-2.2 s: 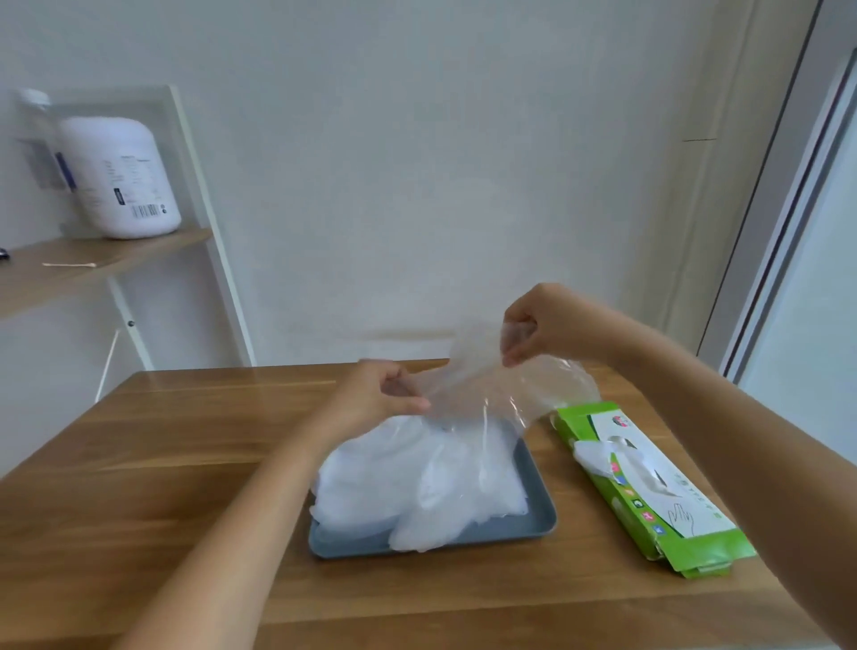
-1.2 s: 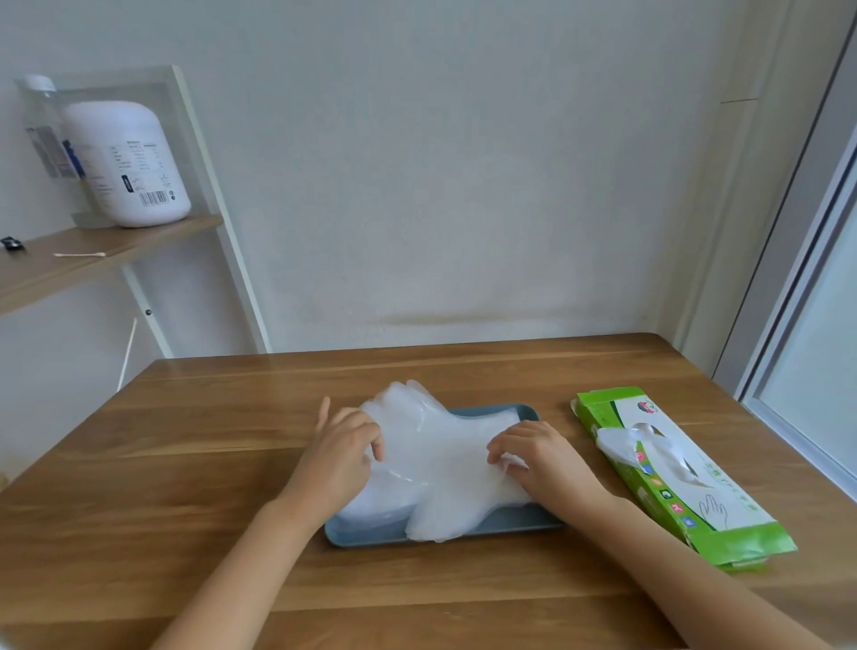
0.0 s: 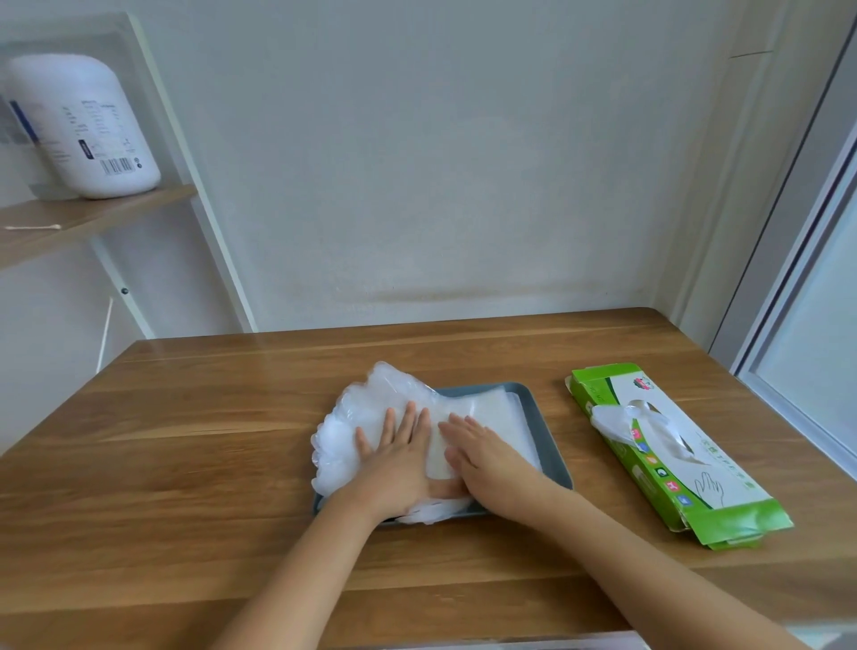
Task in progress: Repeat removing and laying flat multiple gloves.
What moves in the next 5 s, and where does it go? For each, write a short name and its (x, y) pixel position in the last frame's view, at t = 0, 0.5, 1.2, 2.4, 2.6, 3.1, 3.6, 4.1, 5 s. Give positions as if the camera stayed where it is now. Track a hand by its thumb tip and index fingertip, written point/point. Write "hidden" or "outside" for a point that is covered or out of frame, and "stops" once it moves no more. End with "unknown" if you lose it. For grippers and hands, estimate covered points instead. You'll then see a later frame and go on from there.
green and white glove box: (674, 453) (674, 453) (672, 461) (688, 455) (689, 455) (685, 454) (684, 435) (669, 437) (694, 443)
clear plastic glove: hidden hidden (622, 421) (659, 414) (665, 418) (666, 405) (685, 389) (671, 388) (705, 324)
left hand: (465, 482)/(425, 404) (409, 501)/(373, 419) (647, 462)/(602, 394) (671, 459)/(639, 369) (668, 456)/(639, 392) (669, 453)/(651, 424) (687, 483)/(665, 410) (694, 486)/(661, 408) (691, 444)/(667, 430)
right hand: (447, 443)/(438, 413) (444, 459)/(463, 403) (620, 431)/(635, 418) (637, 420)/(650, 406) (648, 389)/(653, 399) (661, 413)/(666, 415) (714, 353)/(702, 368) (679, 398)/(673, 404) (722, 267)/(732, 278)

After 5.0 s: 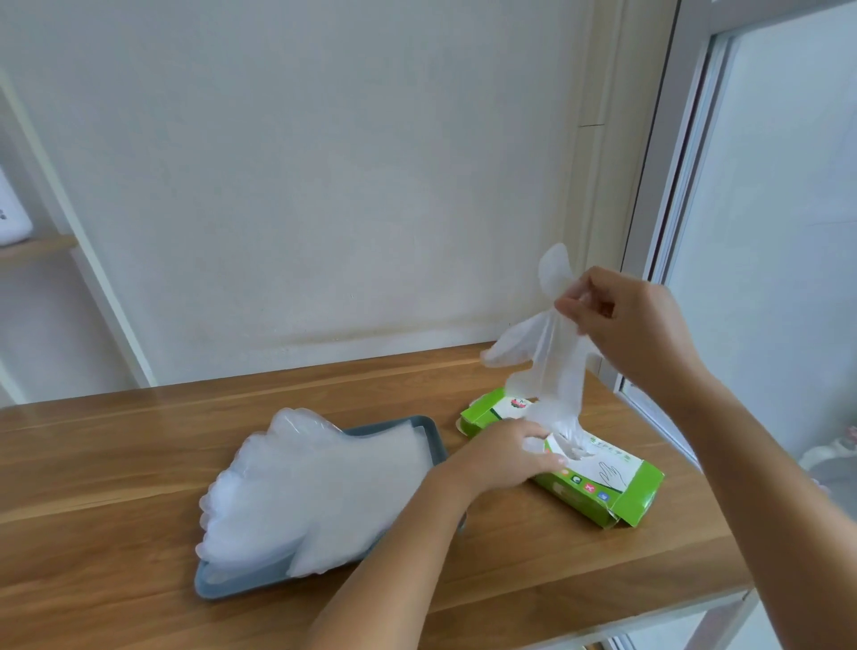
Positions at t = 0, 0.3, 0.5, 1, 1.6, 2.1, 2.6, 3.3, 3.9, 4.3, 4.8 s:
clear plastic glove: (552, 351) (554, 365) (542, 424) (486, 461) (312, 370) (315, 464) (313, 478) (328, 481) (318, 490) stops
left hand: (564, 458)/(549, 447) (489, 365)/(488, 394) (473, 404)/(455, 336) (442, 452)/(421, 465) (264, 350)/(263, 350) (263, 486)/(267, 497) (226, 452)/(262, 422) (376, 514)/(333, 443) (322, 510)/(268, 458) (421, 432)/(412, 397) (560, 484)/(519, 416)
right hand: (561, 301)/(569, 311) (531, 308)/(548, 324) (488, 352)/(493, 363) (425, 385)/(434, 384) (361, 351)/(363, 347) (393, 484)/(365, 480) (388, 490)/(358, 492) (392, 458)/(367, 438) (353, 487)/(377, 435) (532, 421)/(525, 406) (518, 447)/(524, 435)

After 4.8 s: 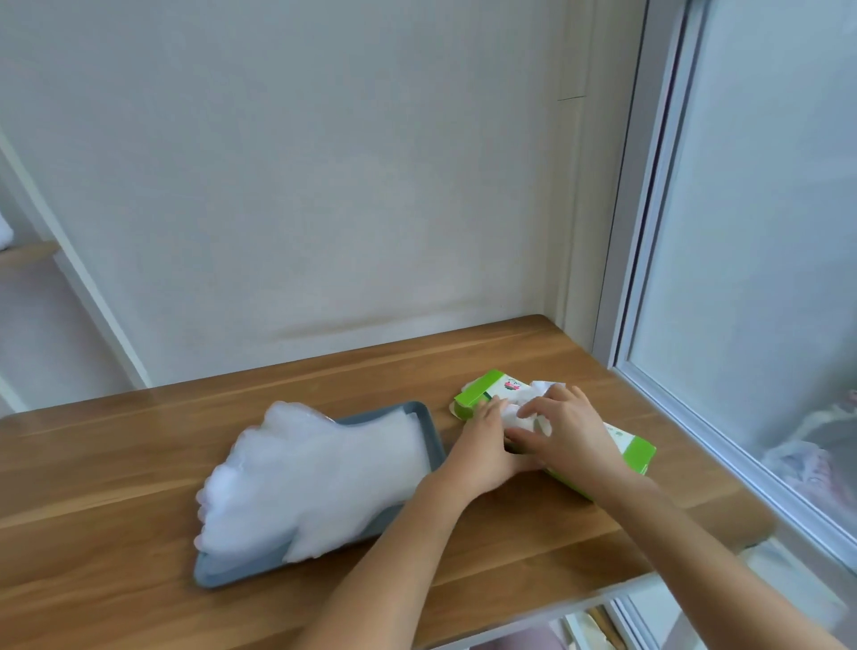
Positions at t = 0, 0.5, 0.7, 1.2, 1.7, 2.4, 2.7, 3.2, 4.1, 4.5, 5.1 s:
green and white glove box: (549, 434) (547, 439) (546, 439) (547, 443) (552, 446) (554, 452) (557, 451) (558, 451) (563, 461) stops
clear plastic glove: (528, 403) (533, 406) (535, 402) (536, 404) (536, 404) (544, 409) (552, 404) (549, 400) (564, 413) (553, 407) (558, 405)
left hand: (551, 460)/(510, 397) (527, 419)/(514, 425) (546, 422)/(520, 418) (542, 419)/(526, 432) (525, 420)/(512, 430) (567, 449)/(541, 425) (562, 450)/(534, 428) (562, 450)/(540, 422) (543, 375)/(538, 406) (548, 396)/(541, 419) (520, 398)/(505, 397)
right hand: (508, 427)/(515, 415) (551, 400)/(549, 416) (559, 383)/(560, 395) (529, 414)/(541, 422) (537, 417)/(558, 405) (550, 386)/(548, 402) (556, 359)/(549, 376) (551, 394)/(560, 412) (548, 404)/(577, 413) (524, 436)/(588, 419) (590, 392)/(589, 407)

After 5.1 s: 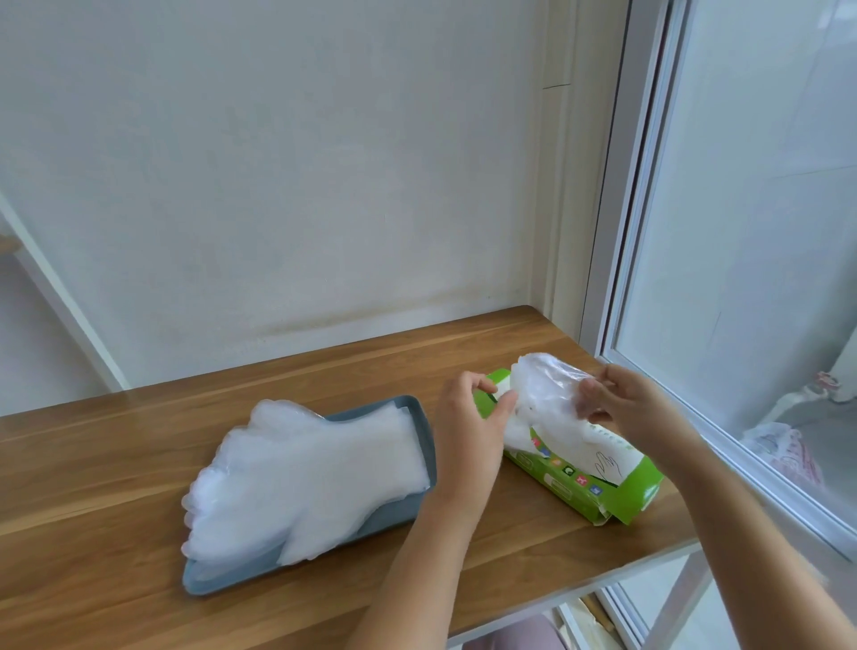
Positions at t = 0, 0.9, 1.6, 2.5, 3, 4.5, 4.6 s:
clear plastic glove: (552, 395) (554, 366) (413, 428) (215, 354) (307, 448) (329, 459) (330, 461)
left hand: (514, 389)/(499, 389) (497, 426)/(511, 421) (353, 432)/(335, 432) (161, 342)/(169, 320) (270, 546)/(295, 497) (352, 486)/(317, 433) (353, 485)/(328, 427)
right hand: (582, 381)/(582, 396) (548, 294)/(542, 310) (393, 354)/(389, 376) (310, 288)/(298, 289) (403, 416)/(362, 413) (373, 394)/(381, 390) (369, 424)/(381, 401)

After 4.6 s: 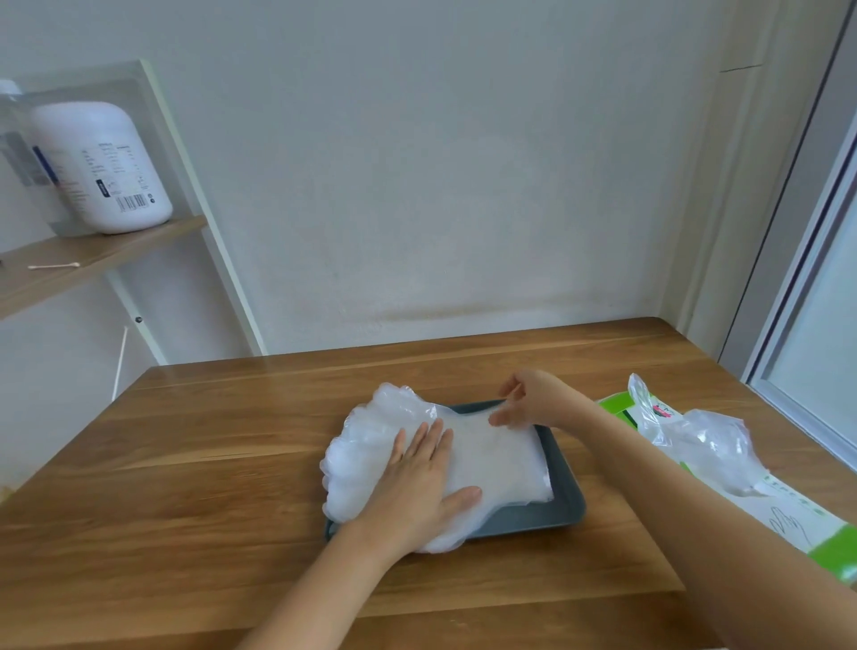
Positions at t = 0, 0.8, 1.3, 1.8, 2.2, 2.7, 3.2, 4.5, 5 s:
clear plastic glove: (453, 453) (439, 455) (431, 455) (435, 465) stops
clear plastic glove: (700, 441) (700, 441) (700, 441) (700, 441) (700, 441) (700, 441) (696, 446) (701, 427) (501, 473)
left hand: (475, 481)/(450, 419) (473, 488)/(432, 433) (472, 489)/(431, 433) (470, 493)/(428, 433) (481, 499)/(414, 433) (504, 415)/(471, 377) (678, 446)/(648, 425) (666, 414)/(652, 403) (468, 428)/(464, 427)
right hand: (489, 422)/(500, 401) (443, 421)/(475, 417) (439, 422)/(400, 404) (438, 405)/(415, 382) (464, 465)/(471, 417) (642, 426)/(633, 414) (696, 461)/(692, 451) (618, 295)/(625, 348) (514, 390)/(496, 340)

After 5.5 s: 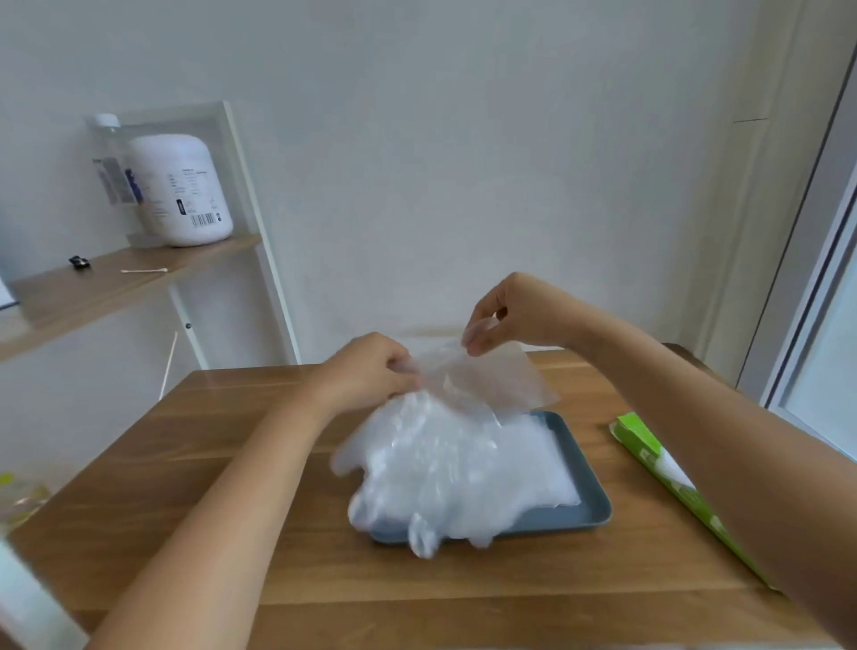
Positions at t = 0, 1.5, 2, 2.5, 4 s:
green and white glove box: (676, 485) (676, 485) (676, 485) (676, 485) (744, 504)
clear plastic glove: (449, 422) (463, 456) (456, 454) (457, 464) (457, 464)
left hand: (421, 380)/(397, 389) (506, 491)/(498, 444) (505, 496)/(496, 446) (508, 499)/(493, 446) (743, 482)/(694, 428)
right hand: (469, 354)/(464, 345) (520, 482)/(534, 482) (428, 431)/(454, 429) (441, 383)/(430, 370) (748, 443)/(748, 443)

